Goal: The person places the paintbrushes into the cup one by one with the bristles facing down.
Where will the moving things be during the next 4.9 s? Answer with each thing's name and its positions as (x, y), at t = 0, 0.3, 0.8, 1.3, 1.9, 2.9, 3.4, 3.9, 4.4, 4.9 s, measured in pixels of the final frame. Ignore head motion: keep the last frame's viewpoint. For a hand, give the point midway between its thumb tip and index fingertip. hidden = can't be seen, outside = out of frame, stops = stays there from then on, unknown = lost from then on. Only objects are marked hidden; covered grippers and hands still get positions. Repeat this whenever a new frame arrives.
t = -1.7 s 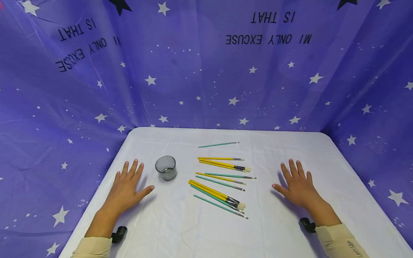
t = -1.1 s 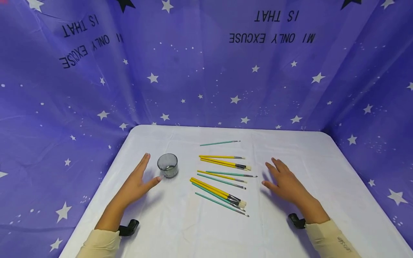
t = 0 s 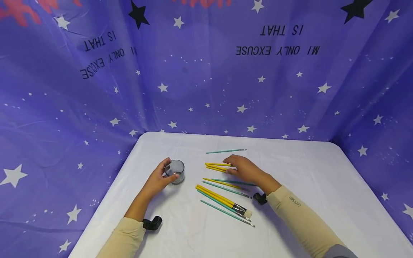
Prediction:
thin teal paintbrush: (226, 151) (226, 151) (226, 151) (226, 154) (218, 152) (202, 144) (191, 155) (185, 164) stops
right hand: (225, 168) (218, 157) (211, 153) (210, 154) (205, 144) (209, 130) (200, 143) (193, 155) (205, 158) (211, 163)

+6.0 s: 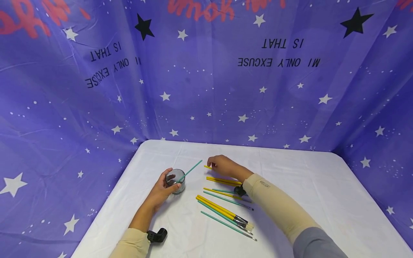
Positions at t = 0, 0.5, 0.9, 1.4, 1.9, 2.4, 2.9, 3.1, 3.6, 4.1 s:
slim yellow paintbrush: (226, 174) (225, 168) (221, 169) (212, 165) (204, 159) (193, 167) (188, 171) stops
right hand: (210, 168) (211, 157) (212, 155) (214, 150) (213, 147) (203, 156) (197, 164) (196, 167) (210, 173) (215, 178)

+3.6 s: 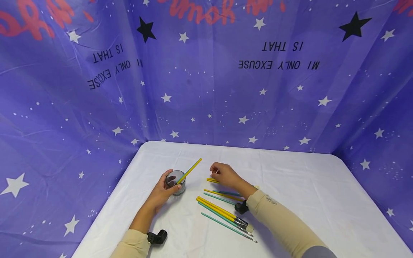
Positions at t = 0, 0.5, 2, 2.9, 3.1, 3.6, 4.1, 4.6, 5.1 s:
wide yellow paintbrush: (233, 183) (233, 183) (227, 170) (208, 160) (206, 159) (196, 166) (190, 172) stops
right hand: (211, 174) (215, 179) (215, 158) (216, 149) (214, 150) (205, 157) (198, 166) (200, 170) (210, 178)

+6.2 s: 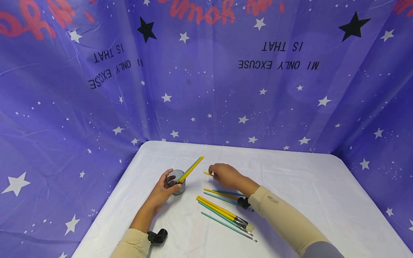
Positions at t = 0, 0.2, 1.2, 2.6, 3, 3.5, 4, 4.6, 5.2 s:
thin yellow paintbrush: (226, 181) (222, 179) (202, 164) (190, 170) stops
teal paintbrush: (239, 194) (239, 194) (239, 194) (239, 194) (239, 194) (239, 194) (239, 194) (229, 185) (215, 172)
right hand: (211, 177) (209, 173) (205, 155) (195, 176) (205, 182) (216, 190) (217, 192) (213, 179) (212, 161)

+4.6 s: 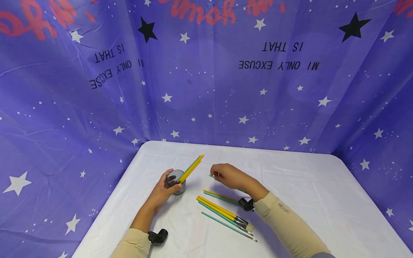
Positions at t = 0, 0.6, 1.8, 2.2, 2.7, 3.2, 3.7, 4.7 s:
teal paintbrush: (229, 185) (215, 172) (192, 172) (188, 175) stops
fine yellow paintbrush: (228, 198) (228, 198) (228, 198) (228, 198) (228, 198) (228, 198) (228, 198) (221, 186)
right hand: (213, 179) (212, 161) (202, 163) (198, 169) (201, 182) (208, 193) (208, 193) (208, 173)

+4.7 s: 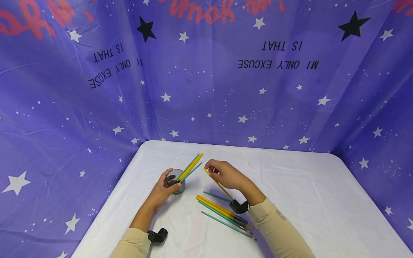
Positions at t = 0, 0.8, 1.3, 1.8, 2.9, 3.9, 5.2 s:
fine yellow paintbrush: (220, 186) (201, 166) (197, 166) (193, 171) (188, 175) stops
teal paintbrush: (228, 201) (228, 201) (228, 201) (228, 201) (228, 201) (228, 201) (203, 169)
right hand: (207, 173) (209, 154) (207, 157) (203, 163) (201, 187) (208, 192) (208, 157)

